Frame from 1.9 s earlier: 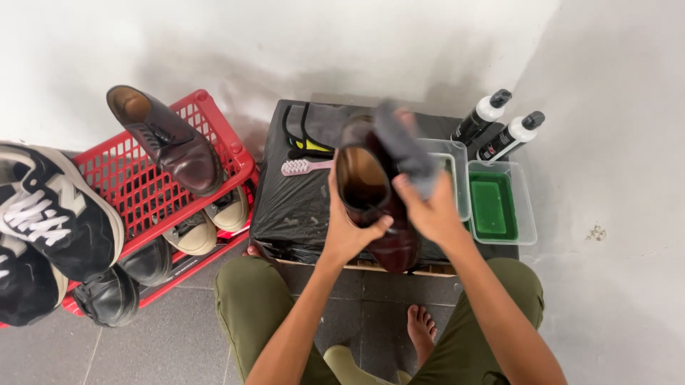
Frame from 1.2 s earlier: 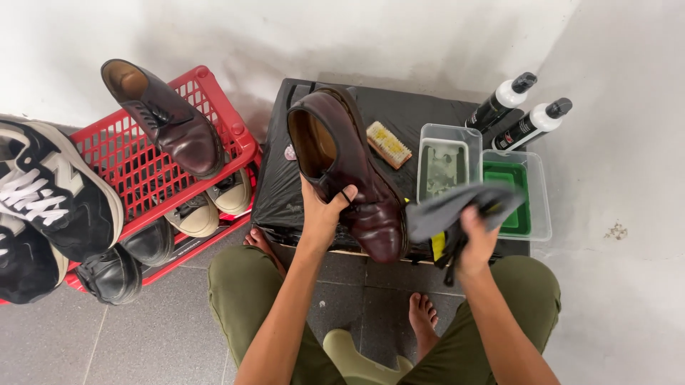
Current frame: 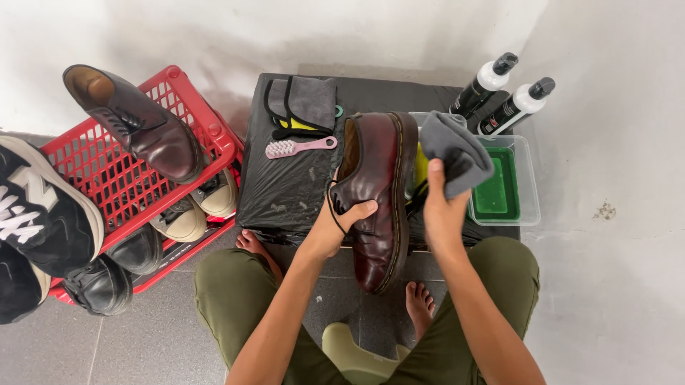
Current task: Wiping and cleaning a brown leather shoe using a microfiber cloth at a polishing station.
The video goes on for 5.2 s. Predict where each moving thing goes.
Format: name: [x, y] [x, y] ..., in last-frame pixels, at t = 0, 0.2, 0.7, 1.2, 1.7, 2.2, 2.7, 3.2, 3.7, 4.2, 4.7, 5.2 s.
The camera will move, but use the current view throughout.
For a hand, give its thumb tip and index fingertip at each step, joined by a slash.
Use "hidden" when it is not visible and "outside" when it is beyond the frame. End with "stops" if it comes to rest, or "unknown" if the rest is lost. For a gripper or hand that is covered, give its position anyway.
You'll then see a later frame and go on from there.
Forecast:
brown leather shoe: [377, 201] [377, 202] [369, 194] [352, 182] [373, 189] [341, 179] [326, 157] [327, 169] [323, 194] [287, 185] [296, 166] [315, 164]
gray and yellow microfiber cloth: [452, 155] [434, 161] [403, 181] [397, 201] [420, 172] [393, 232] [445, 195] [403, 208] [402, 223] [402, 186] [351, 202] [350, 189]
left hand: [389, 199]/[348, 160] [394, 208]/[349, 160] [382, 186]/[334, 156] [365, 184]/[316, 153] [384, 192]/[341, 150] [352, 174]/[305, 143] [322, 161]/[317, 142] [319, 170]/[316, 150] [256, 180]/[292, 155] [238, 184]/[276, 163] [326, 182]/[255, 178] [343, 207]/[301, 156]
right hand: [432, 167]/[450, 152] [437, 165]/[434, 156] [392, 186]/[376, 170] [392, 215]/[379, 195] [411, 190]/[403, 193] [402, 247]/[374, 217] [430, 197]/[422, 183] [373, 250]/[374, 200] [405, 232]/[385, 218] [387, 193]/[415, 177] [332, 221]/[335, 186] [303, 230]/[318, 165]

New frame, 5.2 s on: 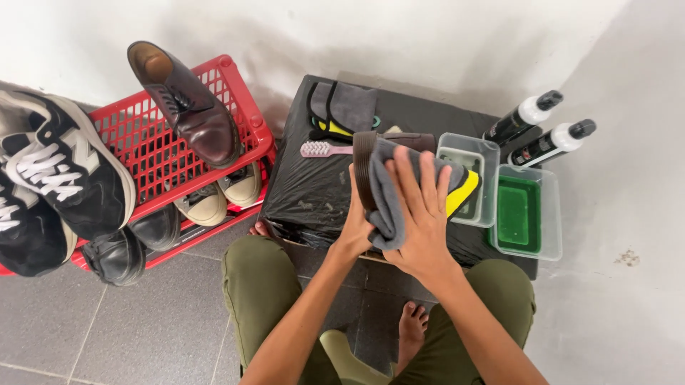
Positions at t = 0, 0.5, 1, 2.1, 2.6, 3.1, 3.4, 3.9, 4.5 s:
brown leather shoe: [370, 166] [404, 192] [383, 207] [374, 164] [400, 224] [397, 215] [364, 191] [326, 150] [388, 218]
gray and yellow microfiber cloth: [412, 192] [436, 139] [441, 188] [381, 235] [441, 158] [461, 191] [417, 211] [372, 235] [418, 173]
left hand: [393, 210]/[355, 156] [408, 221]/[383, 157] [366, 195]/[385, 174] [365, 191]/[345, 158] [408, 217]/[389, 170] [374, 189]/[402, 175] [326, 166]/[363, 152] [338, 175]/[298, 160] [404, 205]/[388, 152]
right hand: [359, 225]/[385, 166] [423, 125]/[424, 124] [447, 162]/[425, 154] [361, 254]/[378, 189] [438, 133]/[457, 73] [445, 152]/[414, 123] [426, 190]/[405, 188] [364, 239]/[373, 183] [416, 147]/[409, 116]

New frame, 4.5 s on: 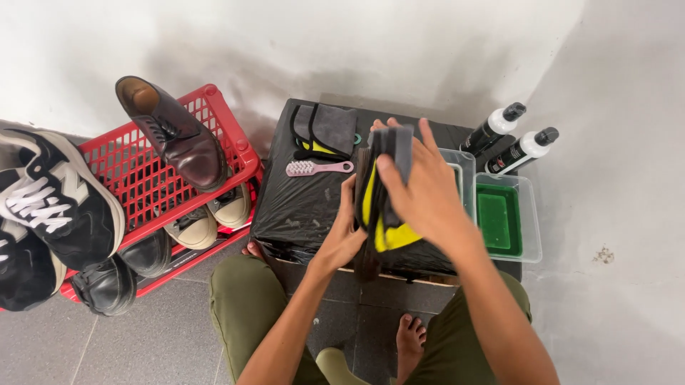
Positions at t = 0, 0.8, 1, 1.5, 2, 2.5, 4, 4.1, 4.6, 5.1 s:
brown leather shoe: [366, 230] [336, 204] [323, 189] [347, 168] [358, 237] [331, 213] [384, 196] [375, 200] [361, 168] [351, 171]
gray and yellow microfiber cloth: [387, 187] [394, 228] [381, 244] [355, 236] [400, 184] [397, 245] [484, 176] [480, 179] [404, 222] [421, 245]
left hand: [378, 218]/[363, 168] [295, 180]/[331, 164] [287, 174]/[321, 156] [352, 190]/[330, 163] [359, 213]/[353, 183] [296, 190]/[336, 175] [359, 156]/[380, 157] [345, 157]/[368, 157] [334, 152]/[368, 145] [303, 151]/[341, 143]
right hand: [383, 163]/[376, 135] [403, 201]/[382, 208] [378, 231]/[383, 209] [348, 230]/[361, 178] [390, 161]/[392, 149] [390, 223]/[386, 217] [521, 178]/[495, 160] [519, 190]/[497, 172] [373, 274]/[381, 214] [417, 260]/[406, 259]

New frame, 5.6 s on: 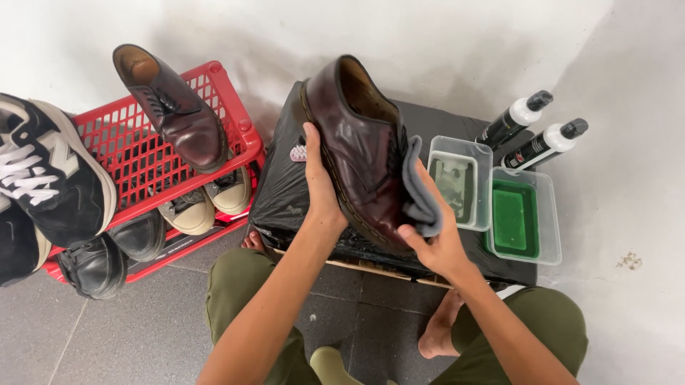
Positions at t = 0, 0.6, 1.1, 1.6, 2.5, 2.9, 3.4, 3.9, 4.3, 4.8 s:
brown leather shoe: [359, 152] [350, 157] [411, 199] [415, 159] [412, 154] [407, 183] [354, 163] [359, 172] [361, 175] [366, 182]
gray and yellow microfiber cloth: [418, 190] [475, 194] [501, 188] [464, 196] [450, 189] [455, 182] [498, 118] [394, 91] [471, 102] [467, 115]
left hand: [309, 108]/[354, 113] [292, 108]/[338, 112] [425, 173]/[417, 142] [419, 186]/[381, 118] [396, 148]/[390, 125] [402, 156]/[399, 135] [316, 97]/[330, 113] [310, 125]/[333, 116] [332, 105]/[338, 117] [333, 102]/[334, 113]
right hand: [399, 220]/[419, 162] [506, 165]/[488, 159] [461, 193]/[478, 158] [432, 199]/[434, 196] [393, 224]/[389, 194] [418, 211]/[416, 175] [496, 82]/[493, 82] [442, 72]/[419, 67] [423, 84]/[413, 87] [417, 133]/[406, 118]

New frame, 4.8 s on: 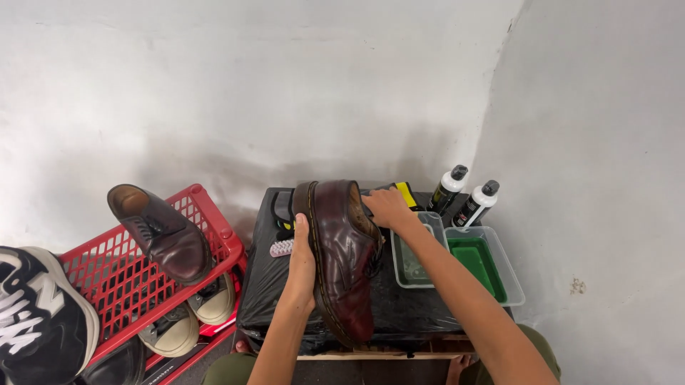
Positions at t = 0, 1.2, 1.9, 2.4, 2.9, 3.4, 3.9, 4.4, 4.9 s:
brown leather shoe: [338, 260] [329, 261] [348, 273] [355, 274] [337, 269] [342, 267] [302, 250] [317, 256] [315, 246]
gray and yellow microfiber cloth: [398, 198] [383, 208] stops
gray and yellow microfiber cloth: [281, 211] [281, 211] [281, 211] [297, 212] [345, 173] [336, 247] [372, 313] [391, 269] [355, 291]
left hand: [303, 208]/[305, 213] [281, 202]/[287, 212] [303, 225]/[322, 218] [312, 225]/[323, 222] [285, 214]/[316, 226] [302, 225]/[300, 236] [254, 213]/[285, 213] [271, 218]/[299, 223] [273, 227]/[301, 228]
right hand: [375, 214]/[364, 204] [299, 205]/[299, 192] [337, 228]/[335, 214] [305, 191]/[306, 175] [346, 174]/[354, 164] [379, 237]/[337, 226] [384, 303]/[370, 299] [402, 256]/[402, 247] [374, 311]/[388, 313]

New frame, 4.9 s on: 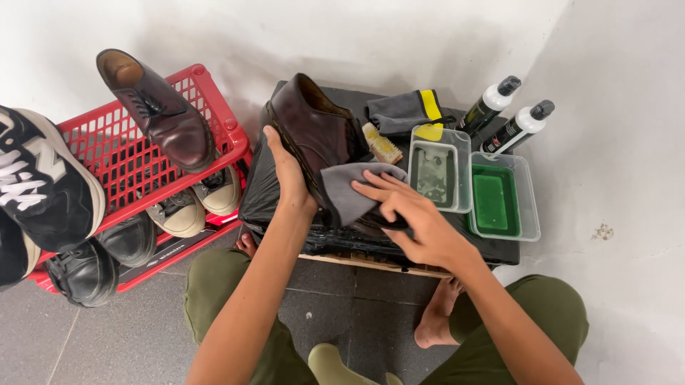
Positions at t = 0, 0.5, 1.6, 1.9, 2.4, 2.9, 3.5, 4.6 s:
brown leather shoe: [319, 144] [330, 149] [356, 144] [395, 165] [431, 185] [378, 155] [335, 129] [363, 147]
gray and yellow microfiber cloth: [355, 192] [393, 188] [483, 228] [480, 248] [528, 200] [375, 243] [413, 232] hidden
left hand: [270, 111]/[306, 123] [272, 115]/[315, 120] [364, 134]/[312, 120] [407, 182]/[365, 117] [421, 237]/[416, 144] [380, 174]/[346, 110] [345, 133]/[297, 130] [399, 173]/[324, 128]
right hand: [376, 223]/[391, 228] [385, 194]/[384, 150] [387, 198]/[403, 147] [403, 191]/[433, 136] [507, 130]/[514, 100] [382, 192]/[417, 128] [367, 198]/[396, 134] [394, 189]/[405, 142]

